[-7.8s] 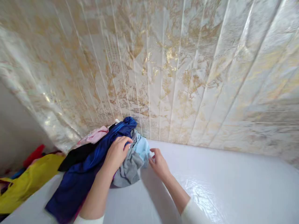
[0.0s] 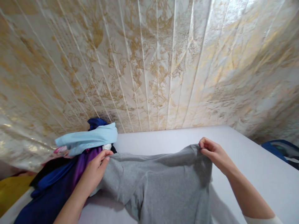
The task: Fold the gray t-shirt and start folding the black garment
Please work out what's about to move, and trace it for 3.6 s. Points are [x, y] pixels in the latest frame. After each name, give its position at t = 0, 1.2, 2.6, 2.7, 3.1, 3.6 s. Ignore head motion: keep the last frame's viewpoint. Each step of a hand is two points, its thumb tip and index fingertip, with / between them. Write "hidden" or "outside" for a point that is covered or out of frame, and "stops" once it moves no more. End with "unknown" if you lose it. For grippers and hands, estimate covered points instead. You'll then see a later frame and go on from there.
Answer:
gray t-shirt: [161, 185] [169, 163] [168, 161] stops
left hand: [110, 157]/[112, 156] [138, 161]/[138, 163] [148, 151]/[151, 150] [147, 154]/[151, 154] [160, 171]/[163, 169] [154, 180]/[165, 176]
right hand: [201, 151]/[203, 149] [197, 191]/[201, 196] [200, 147]/[200, 149] [194, 148]/[195, 148] [192, 148]/[193, 147] [192, 147]/[192, 151]

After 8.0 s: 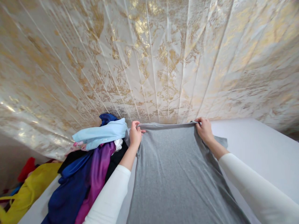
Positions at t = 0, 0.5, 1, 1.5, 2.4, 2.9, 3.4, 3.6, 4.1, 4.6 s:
pile of mixed-color clothes: [91, 163] [91, 163] [91, 163] [91, 163] [91, 163] [91, 163] [90, 168] [94, 153] hidden hidden
left hand: [140, 128]/[140, 123] [157, 150]/[151, 140] [166, 157]/[162, 145] [173, 203]/[174, 179] [159, 212]/[160, 187] [157, 214]/[160, 188] [113, 169]/[101, 151] [91, 144]/[93, 136] unknown
right hand: [198, 123]/[195, 121] [194, 147]/[196, 139] [177, 147]/[176, 138] [171, 158]/[170, 146] [164, 183]/[159, 163] [193, 193]/[186, 170] [194, 212]/[186, 186] stops

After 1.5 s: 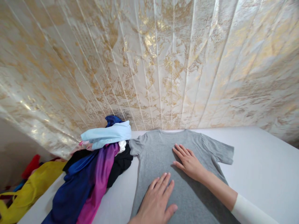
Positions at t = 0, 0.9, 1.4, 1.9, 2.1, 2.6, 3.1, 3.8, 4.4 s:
pile of mixed-color clothes: [95, 165] [95, 165] [95, 165] [94, 167] [99, 153] hidden hidden [103, 147] [103, 147]
left hand: [174, 209]/[175, 184] [159, 218]/[161, 190] [158, 219]/[162, 192] [116, 169]/[105, 151] [97, 144]/[99, 136] unknown
right hand: [173, 163]/[172, 150] [166, 187]/[161, 167] [194, 200]/[188, 176] [196, 221]/[188, 192] [196, 220]/[188, 193] [197, 220]/[188, 192] [198, 219]/[187, 192] [211, 207]/[209, 181] [208, 208]/[202, 180]

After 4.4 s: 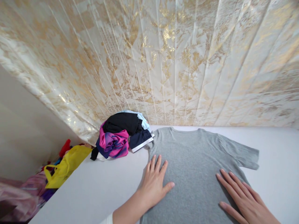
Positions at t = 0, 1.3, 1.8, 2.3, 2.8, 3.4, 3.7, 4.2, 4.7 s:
left hand: [173, 180]/[167, 160] [184, 172]/[178, 156] [181, 171]/[177, 154] [177, 167]/[175, 153] [179, 162]/[177, 150] outside [205, 213]/[216, 201] [170, 220]/[174, 206] [165, 202]/[170, 203]
right hand: [221, 202]/[216, 175] [176, 150]/[172, 141] [198, 149]/[198, 140] [225, 154]/[219, 144] [211, 150]/[209, 140] [209, 150]/[209, 139] [207, 166]/[203, 151] [221, 220]/[210, 205] [218, 218]/outside

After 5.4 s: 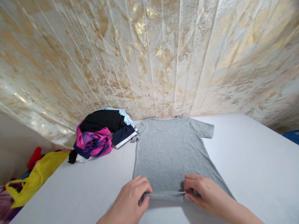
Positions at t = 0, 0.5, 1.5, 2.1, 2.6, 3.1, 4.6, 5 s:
gray t-shirt: [171, 159] [173, 167] [171, 164] [171, 164] [169, 163] [170, 160] [170, 146] [170, 145]
left hand: [143, 199]/[150, 200] outside/[146, 222] [161, 174]/[163, 168] [164, 165]/[165, 167] [164, 161]/[165, 164] [163, 163]/[168, 164] [169, 175]/[172, 169] [167, 161]/[168, 164]
right hand: [187, 195]/[189, 201] [194, 221]/[190, 220] [186, 167]/[184, 172] [181, 168]/[178, 167] [177, 164]/[176, 166] [175, 157]/[175, 160] [187, 166]/[187, 171] [188, 172]/[183, 164]

